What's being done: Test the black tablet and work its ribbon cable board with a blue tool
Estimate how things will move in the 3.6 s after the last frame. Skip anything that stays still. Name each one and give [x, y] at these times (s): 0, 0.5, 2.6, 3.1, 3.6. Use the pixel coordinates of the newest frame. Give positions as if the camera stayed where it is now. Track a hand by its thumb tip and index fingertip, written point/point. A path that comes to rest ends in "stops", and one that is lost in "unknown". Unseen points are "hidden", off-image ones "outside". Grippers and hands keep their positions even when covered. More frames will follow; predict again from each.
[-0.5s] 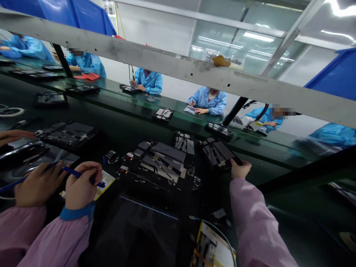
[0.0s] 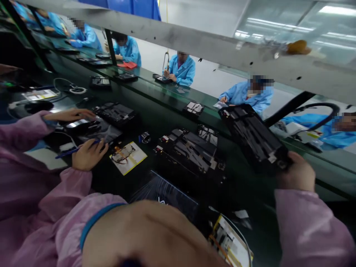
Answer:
blue pry tool: [122, 157] [105, 172] hidden [141, 159] [142, 161]
black tablet: [164, 199] [164, 199] [164, 209] stops
black tablet with exposed back: [254, 138] [198, 145] [195, 150] stops
right hand: [279, 142]/[276, 140] [230, 144]/[233, 143] [168, 217]/[177, 197] [169, 211]/[177, 191] [161, 210]/[171, 187]

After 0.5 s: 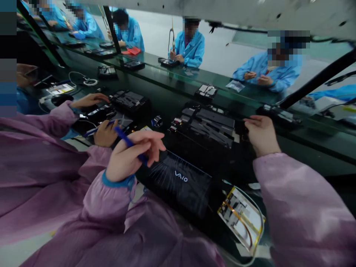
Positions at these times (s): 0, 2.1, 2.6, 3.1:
blue pry tool: [131, 145] hidden [156, 142] [157, 143]
right hand: [248, 118]/[251, 118] [187, 185]/[194, 169] [187, 181]/[193, 164] [180, 181]/[188, 161]

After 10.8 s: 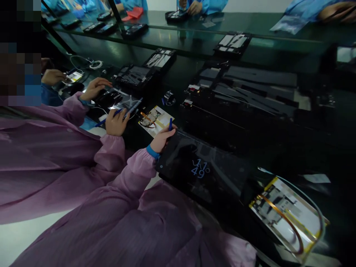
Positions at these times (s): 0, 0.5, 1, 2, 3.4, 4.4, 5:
blue pry tool: [171, 125] [170, 125] [172, 124] [173, 130] [274, 178] [267, 186] [284, 234]
black tablet: [200, 170] [195, 170] [191, 168] [192, 170] [218, 191] stops
orange ribbon cable: [285, 217] [285, 217] [285, 217] [285, 217] [272, 199] [274, 204] [310, 231]
left hand: [178, 128]/[175, 130] [177, 129]/[175, 128] [175, 130]/[176, 128] [177, 134]/[177, 132] [261, 180]/[258, 180] [262, 195]/[258, 192] [286, 253]/[280, 257]

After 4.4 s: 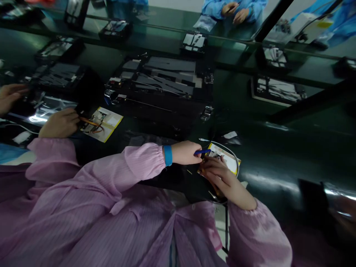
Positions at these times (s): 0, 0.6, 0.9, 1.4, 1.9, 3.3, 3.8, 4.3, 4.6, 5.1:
blue pry tool: [202, 152] [204, 181] [199, 173] [205, 174] [203, 176] [155, 145] [106, 136] [86, 216] [115, 187] [116, 176]
black tablet: [170, 172] [170, 172] [170, 172] [170, 172] [170, 172] [170, 172] [157, 159] [171, 174] [161, 162] [157, 160]
orange ribbon cable: [206, 163] [214, 171] [208, 167] [205, 164] [203, 166] [219, 169] [206, 168] [209, 175] [211, 179] [214, 186]
left hand: [200, 160]/[198, 159] [205, 192]/[203, 197] [199, 180]/[200, 181] [193, 178]/[196, 179] [191, 181]/[191, 184] [158, 151]/[164, 144] [122, 141]/[116, 139] [100, 189]/[105, 194] [112, 173]/[120, 174] [109, 169]/[123, 163]
right hand: [206, 173]/[199, 177] [218, 187]/[225, 172] [207, 180]/[207, 182] [201, 178]/[198, 178] [198, 181]/[195, 183] [240, 174]/[243, 171] [202, 173]/[200, 174] [208, 168]/[199, 157] [186, 165]/[182, 158] [168, 165]/[164, 151]

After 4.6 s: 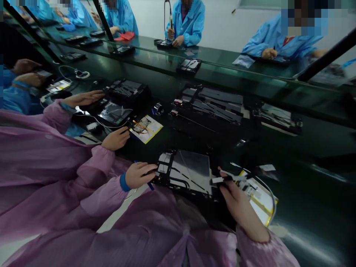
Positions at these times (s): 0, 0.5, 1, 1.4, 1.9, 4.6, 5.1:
blue pry tool: [149, 184] [151, 175] [156, 172] [156, 166] [157, 161] hidden hidden
black tablet: [188, 175] [185, 172] [188, 177] [187, 176] [188, 177] hidden [129, 81]
orange ribbon cable: [247, 208] [252, 217] stops
left hand: [150, 171]/[153, 174] [147, 166]/[159, 165] [149, 168]/[161, 167] [159, 166]/[158, 159] [162, 162]/[154, 170] unknown
right hand: [220, 184]/[215, 176] [202, 180]/[199, 165] [216, 191]/[221, 182] [208, 194]/[216, 186] [200, 201]/[223, 182] unknown

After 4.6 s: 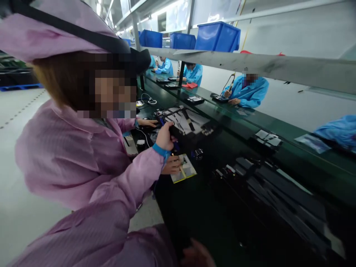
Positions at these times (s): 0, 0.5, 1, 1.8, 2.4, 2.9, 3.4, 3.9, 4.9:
blue pry tool: hidden hidden [184, 116] [238, 165] [173, 227] [184, 213] [184, 202] [200, 224] outside
black tablet with exposed back: [278, 197] [278, 197] [278, 197] [290, 210] outside [206, 255] [204, 248] [212, 264] outside

